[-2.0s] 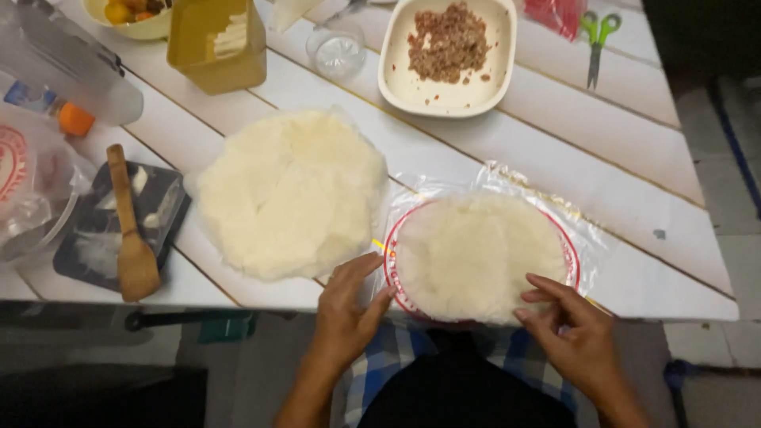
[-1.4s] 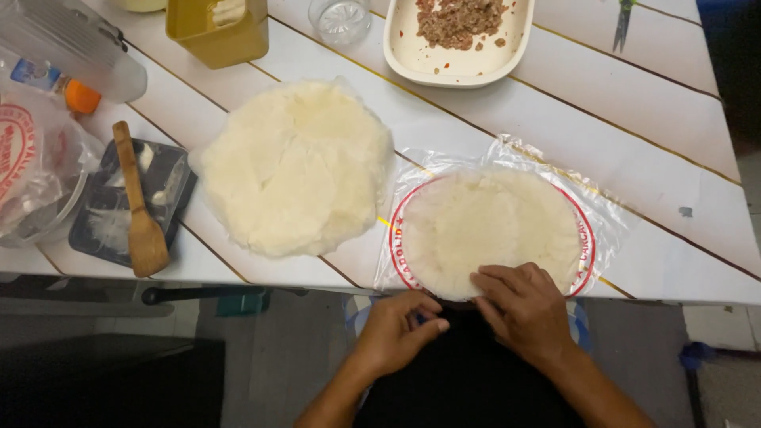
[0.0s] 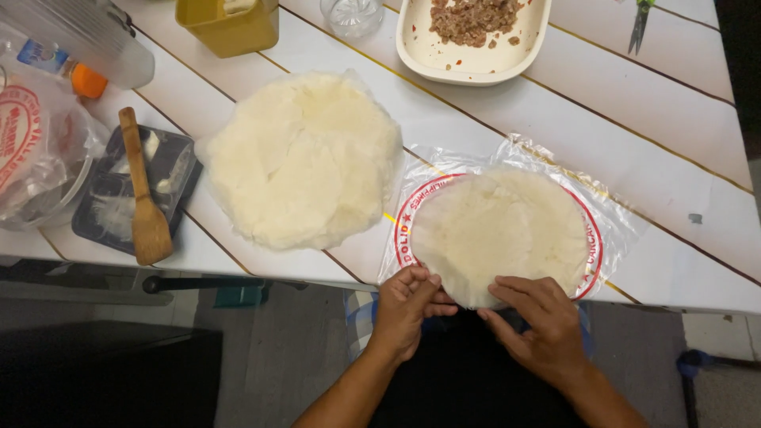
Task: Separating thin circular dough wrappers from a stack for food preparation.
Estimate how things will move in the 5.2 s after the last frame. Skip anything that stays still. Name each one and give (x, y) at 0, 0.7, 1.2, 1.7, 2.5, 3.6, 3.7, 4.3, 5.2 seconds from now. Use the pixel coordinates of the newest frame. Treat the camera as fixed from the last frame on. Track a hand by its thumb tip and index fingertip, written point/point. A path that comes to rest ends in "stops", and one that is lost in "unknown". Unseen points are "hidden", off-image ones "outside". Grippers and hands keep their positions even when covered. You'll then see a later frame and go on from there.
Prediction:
thin round dough wrapper: (490, 241) (492, 242) (493, 240) (497, 241) (497, 241) (496, 244) (494, 245) (487, 246) (480, 258)
left hand: (438, 277)/(429, 281) (440, 279)/(439, 283) (447, 287)/(453, 291) (450, 292)/(453, 297) (453, 288)/(453, 295) (454, 295)/(450, 282) (449, 295)/(437, 266) (453, 292)/(448, 286) (493, 329)/(479, 304)
right hand: (481, 308)/(492, 290) (454, 307)/(459, 274) (459, 295)/(460, 268) (468, 295)/(465, 276) (467, 293)/(467, 277) (480, 286)/(477, 271) (500, 284)/(500, 265) (546, 316)/(540, 301) (521, 299)/(525, 288)

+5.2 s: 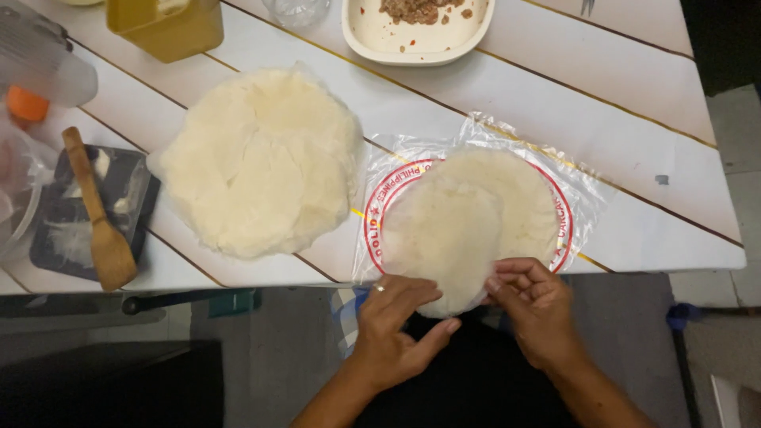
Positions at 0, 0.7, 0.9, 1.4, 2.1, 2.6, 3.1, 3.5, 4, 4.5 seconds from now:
thin round dough wrapper: (445, 246) (437, 242) (444, 250) (469, 264) (481, 249) (481, 247) (477, 241) (476, 237) stops
left hand: (457, 319)/(441, 295) (453, 283)/(450, 263) (448, 294)/(445, 277) (410, 306)/(411, 299) (436, 295)/(439, 298) (441, 284)/(442, 290) (439, 278)/(438, 286) (437, 276)/(433, 286) stops
right hand: (491, 282)/(495, 270) (462, 301)/(456, 292) (484, 299)/(480, 290) (535, 281)/(533, 274) (550, 251)/(555, 243) (492, 322)/(511, 300) (456, 318)/(469, 300) (459, 306)/(463, 300) (458, 315)/(462, 301) (463, 304)/(461, 302)

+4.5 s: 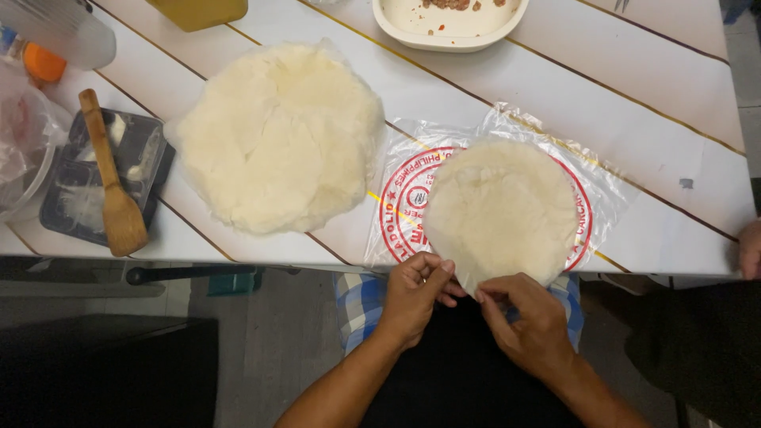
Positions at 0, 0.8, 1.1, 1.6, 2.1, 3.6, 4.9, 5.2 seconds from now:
thin round dough wrapper: (501, 224) (501, 218) (499, 218) (501, 224) (500, 220) (504, 209) (497, 176) (490, 213)
left hand: (452, 265)/(448, 272) (469, 287)/(459, 272) (469, 287)/(453, 273) (457, 285)/(443, 276) (453, 261)/(451, 260) (481, 200)/(467, 218) (457, 220)/(416, 187) (489, 217)/(486, 191)
right hand: (482, 293)/(481, 291) (483, 293)/(484, 286) (477, 292)/(480, 286) (491, 279)/(494, 275) (489, 288)/(489, 274) (533, 206)/(528, 210) (519, 221)/(519, 215) (501, 211)/(493, 221)

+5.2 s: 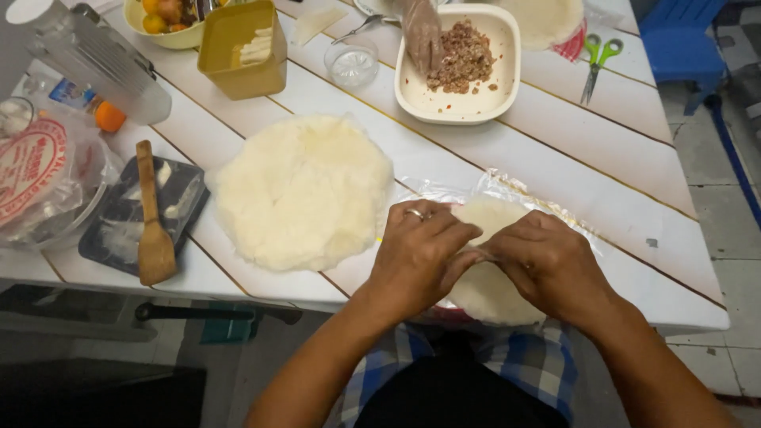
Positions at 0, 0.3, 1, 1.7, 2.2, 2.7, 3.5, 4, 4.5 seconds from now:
thin round dough wrapper: (482, 250) (512, 236) (493, 273) (502, 271) (500, 273) (508, 278) (511, 261) (509, 276) (512, 264)
thin round dough wrapper: hidden hidden hidden (469, 280) (459, 280) (461, 280) (468, 281) (453, 276) (442, 247)
left hand: (481, 253)/(478, 232) (485, 250)/(482, 242) (493, 281)/(487, 283) (475, 252)/(469, 263) (446, 248)/(448, 258) (449, 253)/(446, 258) (503, 248)/(498, 247) (453, 233)/(452, 240) (428, 221)/(429, 233)
right hand: (491, 249)/(484, 257) (509, 236)/(539, 208) (499, 258)/(500, 246) (504, 245)/(512, 251) (513, 243)/(523, 248) (510, 252)/(523, 255) (515, 265)/(525, 236) (515, 247)/(518, 252) (531, 237)/(533, 243)

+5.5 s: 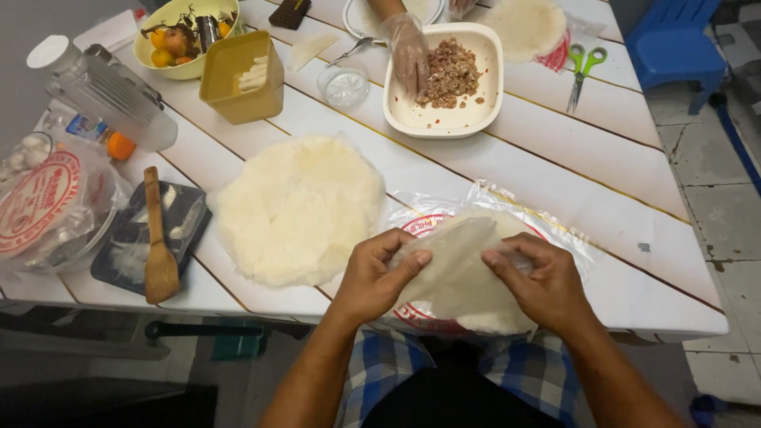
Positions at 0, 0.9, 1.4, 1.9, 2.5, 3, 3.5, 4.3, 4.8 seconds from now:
thin round dough wrapper: (478, 267) (488, 280) (487, 279) (499, 278) (506, 280) (509, 276) (513, 279) (516, 282) (516, 258)
thin round dough wrapper: (430, 264) (413, 284) (405, 281) (410, 278) (411, 278) (411, 275) (409, 274) (409, 274) (419, 265)
left hand: (428, 256)/(427, 255) (412, 243)/(412, 251) (398, 237)/(398, 248) (393, 236)/(393, 248) (383, 236)/(386, 247) (379, 236)/(383, 250) (374, 238)/(378, 254) (371, 239)/(374, 256) (385, 262)/(381, 274)
right hand: (484, 256)/(486, 258) (495, 249)/(495, 252) (506, 247)/(505, 249) (523, 247)/(520, 249) (534, 250)/(533, 254) (540, 253)/(542, 261) (546, 258)/(549, 265) (549, 260)/(552, 266) (540, 247)/(541, 240)

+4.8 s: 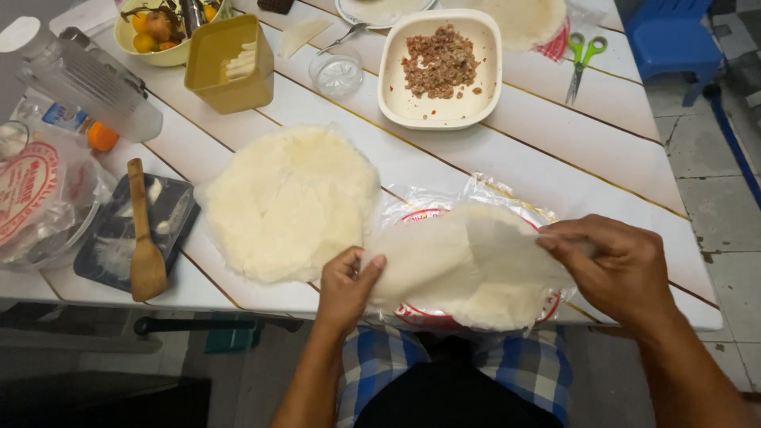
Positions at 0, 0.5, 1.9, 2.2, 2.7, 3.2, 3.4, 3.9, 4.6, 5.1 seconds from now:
thin round dough wrapper: (517, 253) (486, 251) (498, 249) (498, 249) (505, 254) (510, 250) (536, 249) (553, 246) (562, 239) (559, 231)
thin round dough wrapper: (416, 259) (411, 275) (414, 272) (411, 271) (404, 278) (405, 275) (413, 272) (446, 258) stops
left hand: (381, 257)/(378, 269) (450, 245)/(450, 201) (426, 212)/(411, 232) (424, 213)/(409, 233) (428, 227)/(413, 241) (434, 227)/(420, 240) (450, 230)/(438, 224) (474, 286)/(473, 266) (473, 288)/(484, 264) (474, 282)/(483, 269)
right hand: (543, 242)/(543, 235) (499, 247)/(496, 231) (538, 256)/(543, 254) (540, 257)/(544, 254) (549, 246)/(554, 245) (555, 242)/(561, 240) (562, 224)/(568, 235) (571, 217)/(577, 224) (583, 210)/(582, 214) (587, 229)/(595, 229)

